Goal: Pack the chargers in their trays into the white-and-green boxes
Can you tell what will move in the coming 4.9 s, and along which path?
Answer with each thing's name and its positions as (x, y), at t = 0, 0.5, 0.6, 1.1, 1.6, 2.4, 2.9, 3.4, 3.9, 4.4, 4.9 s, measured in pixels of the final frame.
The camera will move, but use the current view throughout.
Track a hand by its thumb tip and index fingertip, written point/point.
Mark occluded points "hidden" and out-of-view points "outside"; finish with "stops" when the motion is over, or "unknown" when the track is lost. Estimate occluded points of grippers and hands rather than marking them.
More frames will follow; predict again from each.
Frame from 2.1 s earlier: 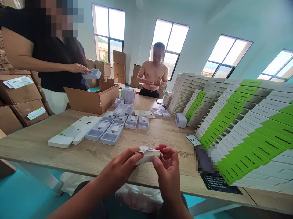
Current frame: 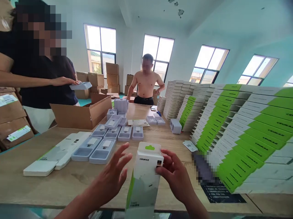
white-and-green charger box: (144, 179) (136, 142) (137, 143) (142, 144) (143, 144) (142, 144) (141, 142) (139, 142) (127, 138) (137, 141) (143, 148)
plastic tray with white charger: (138, 133) (138, 133) (138, 133) (138, 133) (138, 133) (138, 133) (138, 133) (138, 133) (137, 130) (157, 174) (151, 155)
small white printed card: (190, 145) (185, 142) (185, 141) (185, 143) (178, 143) (147, 144) (143, 141) hidden hidden hidden hidden
left hand: (124, 169)/(132, 158) (138, 143)/(136, 140) (138, 146)/(136, 141) (138, 147)/(137, 141) (139, 147)/(137, 141) (132, 147)/(135, 140) (131, 146)/(133, 138) (131, 146)/(133, 138) (127, 140)/(124, 134) (130, 145)/(131, 138) (136, 152)/(138, 145)
right hand: (155, 169)/(157, 153) (183, 144)/(185, 142) (185, 146)/(187, 145) (185, 145)/(187, 142) unknown

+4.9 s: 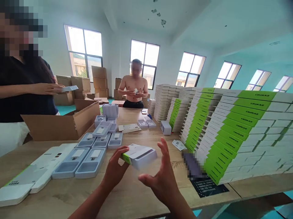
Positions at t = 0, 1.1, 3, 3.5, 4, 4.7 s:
white-and-green charger box: (136, 154) (139, 197) (144, 152) (179, 94) (179, 98) (179, 98)
plastic tray with white charger: (146, 160) (138, 191) hidden hidden hidden hidden
left hand: (130, 159)/(131, 152) (124, 202)/(130, 193) (142, 160)/(152, 160) unknown
right hand: (141, 175)/(154, 149) (149, 204)/(146, 191) (153, 166)/(154, 148) (176, 96)/(179, 93) (145, 131)/(144, 129) (133, 157)/(133, 160)

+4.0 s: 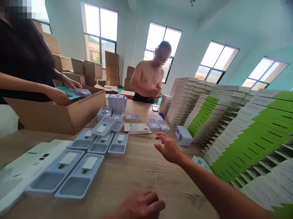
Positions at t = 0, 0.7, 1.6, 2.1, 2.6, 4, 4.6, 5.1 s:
white-and-green charger box: (25, 169) outside outside hidden hidden hidden hidden hidden
right hand: (158, 141)/(157, 138) (139, 182)/(138, 185) unknown

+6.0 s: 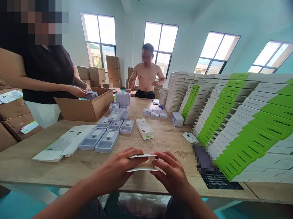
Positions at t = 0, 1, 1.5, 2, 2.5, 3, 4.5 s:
white-and-green charger box: (143, 162) (146, 161) (145, 163) (145, 154) (147, 167) (132, 130) (140, 134)
small white printed card: (190, 137) (190, 137) (190, 137) (190, 137) (190, 137) (186, 134) (146, 136)
left hand: (134, 166)/(152, 161) (136, 169)/(142, 163) (136, 172)/(141, 167) (135, 162)/(137, 152) (139, 158)/(148, 154) (138, 137)/(137, 135) (133, 139)/(136, 131)
right hand: (152, 170)/(151, 165) (155, 161)/(157, 157) (155, 160)/(154, 165) (154, 161)/(151, 151) (158, 150)/(155, 146) (186, 137)/(187, 135) (146, 135)/(152, 137)

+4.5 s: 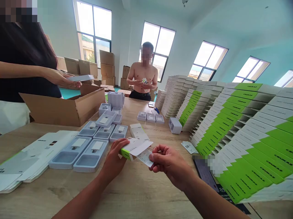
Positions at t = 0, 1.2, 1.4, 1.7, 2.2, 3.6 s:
white-and-green charger box: (136, 147) (128, 148) (132, 150) (133, 153) (141, 165) outside
plastic tray with white charger: (91, 155) (137, 184) (143, 189) (154, 201) (154, 187) hidden
left hand: (127, 153)/(130, 143) (126, 154)/(126, 143) (128, 156)/(129, 146) (128, 158)/(130, 148) (135, 167)/(138, 157) outside/(137, 215)
right hand: (146, 156)/(152, 155) (136, 218)/(140, 196) (139, 217)/(146, 201) outside/(164, 213) (147, 203)/(164, 174) outside/(156, 218)

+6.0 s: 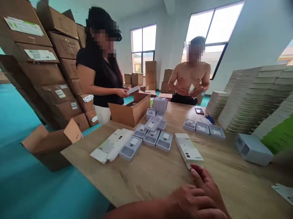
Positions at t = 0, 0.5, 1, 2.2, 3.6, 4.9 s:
white-and-green charger box: (110, 145) (109, 145) (172, 203) outside outside outside
left hand: outside (108, 137)/(104, 134) outside/(160, 175) (198, 211)/(195, 214) outside outside
right hand: (193, 169)/(191, 166) (190, 177)/(187, 175) (201, 193)/(180, 192) outside/(195, 209) outside outside

